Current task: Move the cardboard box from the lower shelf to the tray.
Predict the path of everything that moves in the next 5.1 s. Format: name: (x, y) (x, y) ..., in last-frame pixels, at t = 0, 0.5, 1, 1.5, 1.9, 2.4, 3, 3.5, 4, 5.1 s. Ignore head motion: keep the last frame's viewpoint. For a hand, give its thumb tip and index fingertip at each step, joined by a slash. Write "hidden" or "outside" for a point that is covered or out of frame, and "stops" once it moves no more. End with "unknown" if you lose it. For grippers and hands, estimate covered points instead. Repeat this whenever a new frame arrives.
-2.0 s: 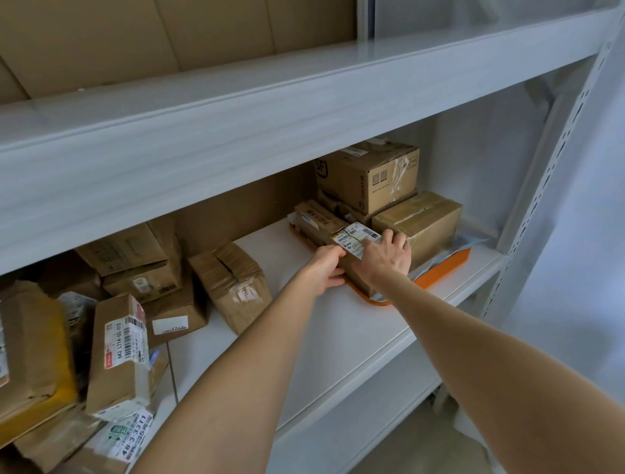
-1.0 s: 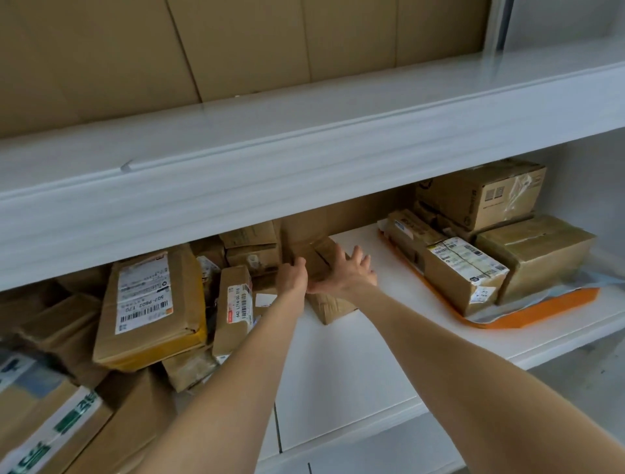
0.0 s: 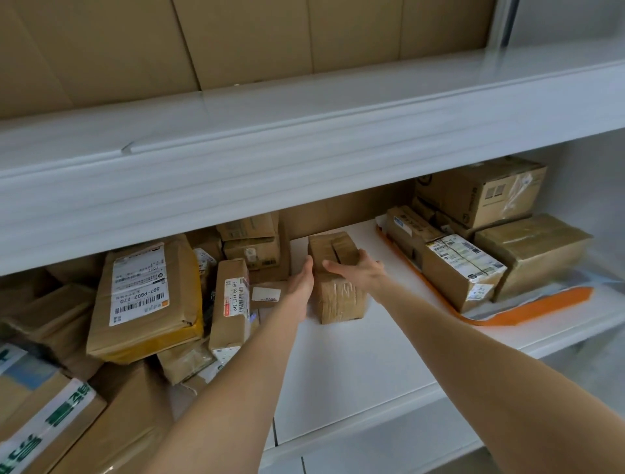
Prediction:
crumpled plain brown cardboard box: (337, 277) (362, 250) (461, 213) (558, 212) (534, 214) (537, 216) (549, 211) stops
cardboard box with yellow tape: (146, 298) (146, 298) (146, 298) (146, 298) (146, 298) (146, 298) (146, 298) (146, 298) (146, 298) (171, 275)
left hand: (309, 257)/(305, 277) (331, 241)/(315, 256) (445, 217)/(435, 218) (480, 206)/(461, 215) (479, 210)/(455, 221) (463, 216)/(441, 225) (425, 243)/(429, 243) (382, 246)/(386, 234) (332, 297)/(333, 285) (141, 249)/(116, 249)
right hand: (322, 262)/(356, 253) (373, 255)/(383, 250) (487, 228)/(486, 221) (581, 202)/(594, 231) (553, 191)/(551, 227) (527, 204)/(550, 232) (519, 234)/(558, 234) (447, 251)/(469, 224) (375, 291)/(402, 261) (170, 282)/(204, 278)

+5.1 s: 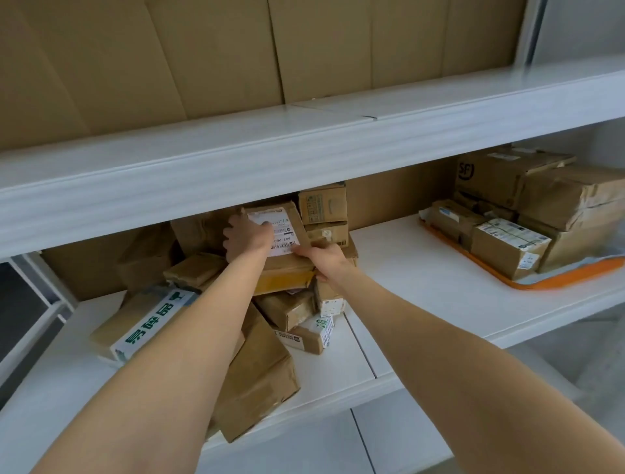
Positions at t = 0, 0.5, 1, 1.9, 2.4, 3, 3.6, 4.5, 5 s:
cardboard box with yellow tape: (276, 246) (347, 224) (405, 223) (518, 196) (503, 210) (504, 209) (505, 211) (521, 210) (521, 210)
left hand: (262, 222)/(238, 224) (328, 203)/(310, 196) (400, 209)/(385, 209) (496, 211)/(480, 206) (518, 194)/(513, 194) (529, 204)/(516, 203) (514, 196)/(511, 197) (433, 232)/(420, 222) (339, 208)/(316, 201)
right hand: (290, 245)/(306, 247) (358, 220)/(371, 220) (433, 222)/(441, 218) (546, 209)/(575, 166) (526, 206)/(550, 173) (524, 220)/(564, 177) (535, 214)/(573, 177) (456, 238)/(475, 199) (358, 215)/(381, 193)

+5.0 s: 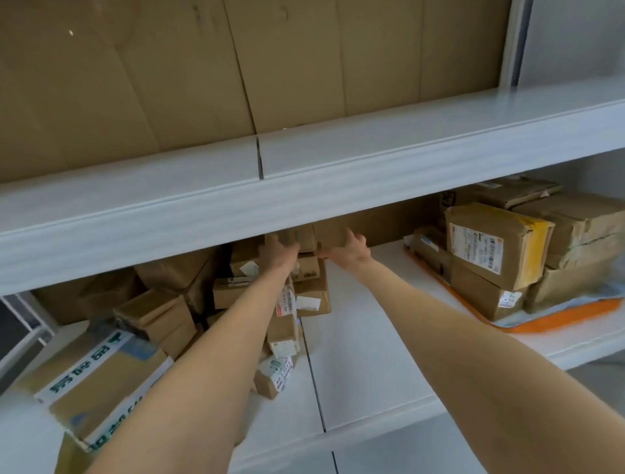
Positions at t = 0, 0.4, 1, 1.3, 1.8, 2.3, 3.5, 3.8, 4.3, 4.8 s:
cardboard box with yellow tape: (497, 244) (497, 244) (497, 244) (497, 244) (497, 244) (497, 244) (430, 268) (430, 273) (434, 273) (417, 271)
Hynaut box with teal print and white label: (295, 239) (295, 239) (304, 232) (319, 240) (378, 250) (503, 269) (547, 289) (524, 275) (512, 264) (500, 260)
left hand: (295, 243)/(276, 235) (273, 221)/(260, 228) (278, 211)/(279, 224) (298, 214)/(301, 230) (373, 227)/(374, 245) (489, 250)/(464, 247) (473, 267)/(478, 281) (441, 266)/(432, 281) (438, 248)/(431, 281) (424, 244)/(436, 270)
right hand: (314, 251)/(345, 226) (299, 240)/(320, 224) (311, 207)/(319, 224) (328, 226)/(333, 238) (392, 260)/(394, 256) (515, 285)/(511, 287) (564, 296)/(560, 311) (541, 279)/(537, 290) (536, 258)/(537, 275) (526, 255)/(525, 270)

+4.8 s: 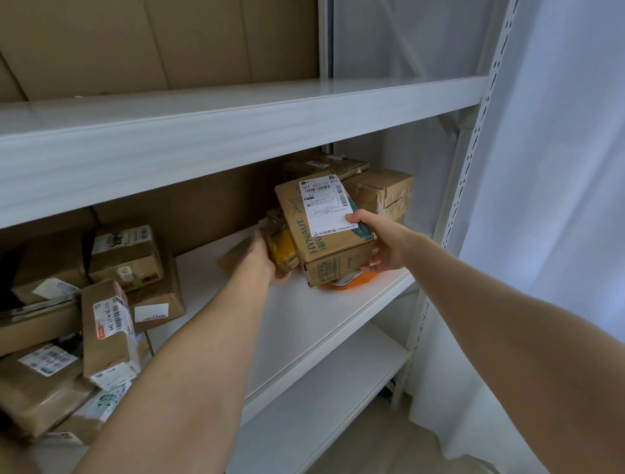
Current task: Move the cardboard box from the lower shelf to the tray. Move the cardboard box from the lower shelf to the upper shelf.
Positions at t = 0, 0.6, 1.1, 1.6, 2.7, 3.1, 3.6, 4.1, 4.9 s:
cardboard box with yellow tape: (269, 251) (184, 231) (261, 207) (317, 202) (318, 213) (319, 213) (325, 215) stops
Hynaut box with teal print and white label: (324, 229) (272, 295) (284, 300) (284, 300) (284, 300) (284, 300) (276, 296) (296, 288) (455, 199)
left hand: (266, 224)/(282, 247) (204, 235)/(139, 225) (271, 186)/(226, 187) (310, 192)/(298, 193) (322, 222)/(318, 217) (308, 226)/(310, 220) (250, 278)/(239, 285) (282, 286)/(272, 292) (433, 219)/(419, 197)
right hand: (342, 221)/(346, 234) (279, 282)/(293, 296) (274, 240)/(302, 198) (316, 221)/(352, 197) (337, 229)/(353, 217) (338, 232)/(348, 235) (283, 282)/(294, 290) (308, 317)/(309, 302) (464, 243)/(466, 233)

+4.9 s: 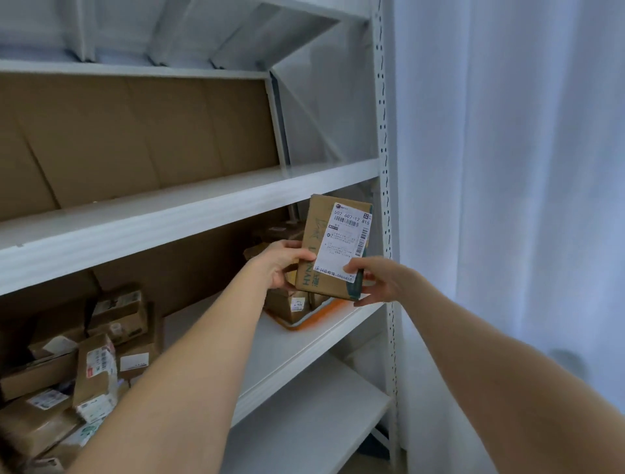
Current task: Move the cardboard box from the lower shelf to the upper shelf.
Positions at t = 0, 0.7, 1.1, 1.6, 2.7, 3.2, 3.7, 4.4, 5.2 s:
Hynaut box with teal print and white label: (334, 246) (329, 113) (305, 129) (325, 149) (319, 150) stops
narrow box with red and white label: (96, 375) (96, 375) (96, 375) (96, 375) (96, 375) (96, 375) (96, 375) (85, 391) (59, 395)
left hand: (316, 261)/(308, 247) (316, 131)/(313, 121) (303, 125)/(297, 126) (319, 137)/(314, 139) (262, 165)/(268, 165) (204, 292)/(211, 293) (114, 329)/(117, 319) (92, 351)/(101, 351) (39, 378)/(57, 372)
right hand: (342, 275)/(347, 269) (351, 126)/(361, 121) (329, 116)/(333, 124) (331, 125)/(344, 130) (294, 178)/(312, 175) (233, 278)/(243, 273) (158, 329)/(181, 322) (101, 372)/(125, 364) (48, 400)/(61, 394)

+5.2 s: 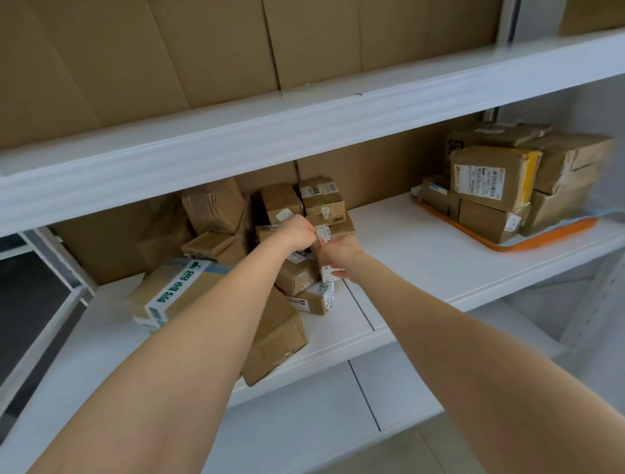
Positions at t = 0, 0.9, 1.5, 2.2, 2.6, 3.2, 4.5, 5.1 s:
narrow box with red and white label: (329, 254) (275, 255) hidden hidden hidden hidden hidden hidden
box with green-lettered white tape: (181, 291) (212, 295) (263, 279) (403, 255) (504, 227) outside outside outside
left hand: (309, 237)/(316, 236) (180, 261)/(173, 255) (219, 238)/(213, 237) (375, 229)/(370, 191) (484, 174)/(482, 140) outside outside outside
right hand: (315, 256)/(320, 254) (197, 276)/(256, 283) (263, 268)/(279, 284) (452, 248)/(459, 278) (593, 235)/(534, 243) outside outside outside

